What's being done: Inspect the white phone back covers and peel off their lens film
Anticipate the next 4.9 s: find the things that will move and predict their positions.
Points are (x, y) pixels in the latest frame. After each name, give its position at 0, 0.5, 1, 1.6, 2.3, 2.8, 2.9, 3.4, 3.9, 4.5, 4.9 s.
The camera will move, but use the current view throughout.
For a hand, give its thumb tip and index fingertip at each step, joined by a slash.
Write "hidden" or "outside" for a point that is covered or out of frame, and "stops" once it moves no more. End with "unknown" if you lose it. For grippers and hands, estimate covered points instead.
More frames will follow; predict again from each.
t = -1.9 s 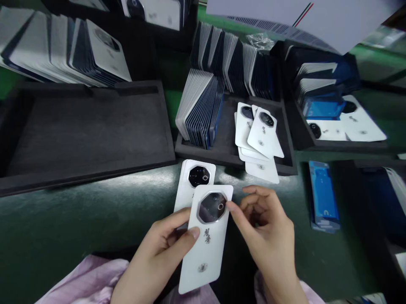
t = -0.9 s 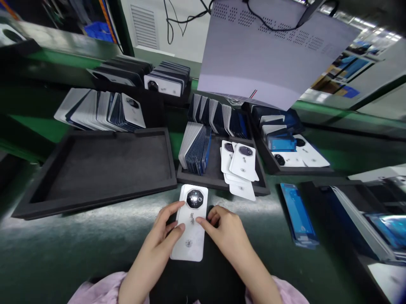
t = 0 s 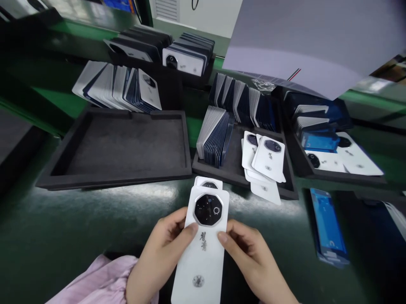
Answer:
white phone back cover: (202, 248) (204, 249) (206, 255) (208, 245) (217, 259) (220, 264) (220, 264) (222, 255) stops
clear lens film: (208, 210) (210, 212) (213, 217) (213, 247) (265, 214) hidden hidden hidden hidden hidden hidden
left hand: (206, 221)/(209, 221) (209, 220)/(206, 235) (214, 229)/(211, 242) (212, 225)/(209, 242) (221, 241)/(233, 244) (221, 243)/(233, 240) (222, 244)/(235, 238) (220, 244)/(233, 235) (223, 245)/(236, 233) (222, 242)/(235, 228) (221, 243)/(233, 228)
right hand: (217, 229)/(219, 249) (217, 231)/(224, 254) (220, 230)/(215, 228) (210, 278)/(204, 247) (270, 215)/(268, 221) (244, 228)/(241, 231) (245, 235)/(236, 235) (248, 247)/(231, 239) (246, 256)/(228, 241) (245, 257)/(229, 241) (244, 241)/(231, 229)

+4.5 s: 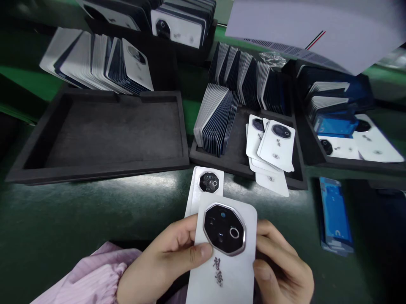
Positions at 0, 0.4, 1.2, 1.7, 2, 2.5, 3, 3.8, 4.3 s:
white phone back cover: (222, 262) (220, 259) (227, 254) (229, 256) (227, 254) (228, 255) (229, 257) (232, 252) (238, 256)
left hand: (223, 245)/(239, 227) (222, 246)/(236, 229) (209, 237)/(228, 226) (220, 247)/(240, 236) (219, 241)/(233, 226) (220, 242)/(236, 228) (220, 241)/(234, 221) (211, 245)/(218, 229) (220, 293)/(225, 230)
right hand: (252, 263)/(232, 243) (250, 242)/(234, 227) (244, 219)/(230, 223) (249, 222)/(237, 230) (249, 225)/(239, 237) (250, 226)/(240, 226) (256, 233)/(240, 228) (255, 233)/(242, 235) (250, 217)/(241, 236)

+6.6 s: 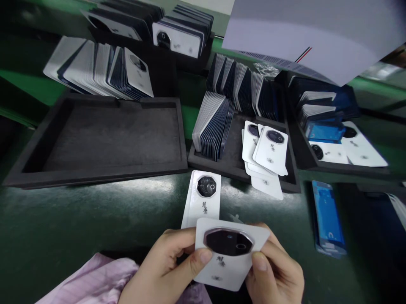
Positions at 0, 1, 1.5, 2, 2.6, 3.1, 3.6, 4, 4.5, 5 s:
white phone back cover: (225, 253) (223, 263) (220, 255) (221, 257) (216, 242) (215, 238) (217, 248) (219, 251) stops
clear lens film: hidden hidden hidden (265, 214) (226, 222) (226, 226) (261, 232) (302, 240) (239, 238) (225, 222)
left hand: (216, 246)/(229, 246) (221, 240)/(236, 238) (218, 234)/(230, 229) (214, 239)/(225, 229) (217, 230)/(222, 213) (211, 225)/(221, 210) (212, 230)/(222, 231) (216, 236)/(230, 228) (215, 240)/(233, 231) (219, 239)/(232, 221)
right hand: (253, 252)/(233, 249) (256, 288)/(230, 251) (236, 224)/(227, 231) (276, 215)/(285, 216) (233, 225)/(239, 206) (236, 225)/(240, 214) (303, 249)/(308, 265) (301, 239)/(301, 247) (256, 235)/(260, 245) (238, 222)/(241, 229)

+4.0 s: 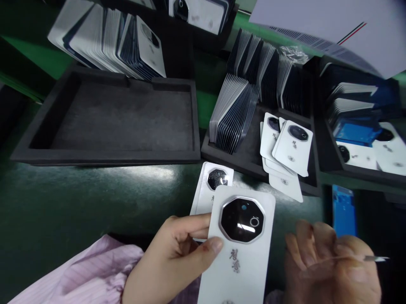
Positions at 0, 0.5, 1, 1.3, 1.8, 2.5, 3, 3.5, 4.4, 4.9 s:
white phone back cover: (237, 253) (235, 252) (233, 253) (233, 251) (232, 251) (281, 210) (299, 152) stops
white phone back cover: (210, 190) (210, 190) (210, 190) (210, 190) (210, 190) (210, 190) (210, 190) (216, 221) (213, 250) (212, 252)
clear lens film: (355, 261) (266, 245) (246, 223) (243, 220) (247, 222) (287, 170) (317, 133) (317, 133) hidden hidden
clear lens film: hidden hidden hidden hidden hidden hidden (221, 184) (217, 181) (216, 202) (215, 204)
left hand: (234, 237)/(253, 230) (229, 239)/(252, 233) (233, 238)/(251, 222) (233, 237)/(251, 224) (236, 244)/(251, 241) (220, 217)/(228, 205) (205, 205)/(208, 186) (204, 205)/(200, 179) (219, 217)/(218, 219) (219, 217)/(212, 229)
right hand: (343, 255)/(335, 262) (278, 239)/(283, 252) (255, 222)/(258, 231) (253, 222)/(257, 230) (254, 223)/(257, 230) (296, 184)/(287, 177) (268, 183)/(271, 184) (224, 209)/(227, 207) (219, 231)/(227, 251) (217, 234)/(225, 252)

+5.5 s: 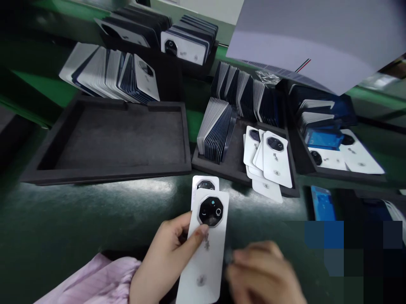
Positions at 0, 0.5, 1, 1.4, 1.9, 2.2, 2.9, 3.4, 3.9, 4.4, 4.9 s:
white phone back cover: (206, 245) (208, 241) (216, 250) (226, 258) (224, 259) (223, 258) (224, 257) (225, 256) (225, 257) (224, 255) (219, 256)
clear lens film: (230, 256) (250, 231) (266, 212) (257, 218) (256, 225) (254, 224) (252, 217) (250, 223) (251, 227) (250, 228) (254, 229)
left hand: (212, 227)/(206, 242) (216, 232)/(215, 243) (213, 232)/(221, 231) (215, 244)/(227, 244) (218, 237)/(234, 239) (217, 241)/(232, 236) (213, 238)/(229, 230) (216, 236)/(230, 240) (219, 238)/(233, 247) (220, 237)/(231, 243) (215, 237)/(228, 233)
right hand: (236, 257)/(224, 260) (201, 258)/(206, 250) (268, 219)/(262, 226) (252, 224)/(251, 231) (252, 233)/(252, 236) (251, 231)/(248, 235) (249, 228)/(248, 234) (247, 227)/(249, 236) (249, 232)/(251, 238) (245, 232)/(251, 244) (247, 237)/(249, 242)

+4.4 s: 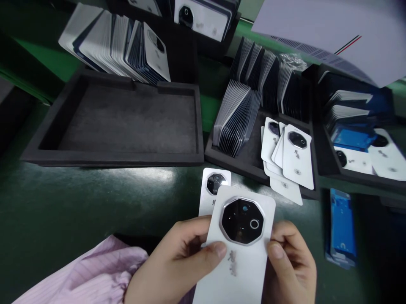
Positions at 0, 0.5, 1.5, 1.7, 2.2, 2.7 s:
white phone back cover: (235, 254) (235, 256) (240, 261) (240, 261) (241, 256) (242, 254)
clear lens film: (278, 236) (285, 240) (288, 246) hidden hidden hidden
left hand: (245, 245)/(255, 251) (234, 240)/(249, 237) (241, 244)/(256, 245) (238, 243)/(254, 247) (238, 240)/(255, 239) (241, 240)/(257, 232)
right hand: (268, 237)/(271, 250) (274, 246)/(273, 250) (282, 264)/(277, 261) (283, 262)/(279, 262) (279, 259)/(278, 260) (273, 252)/(274, 257)

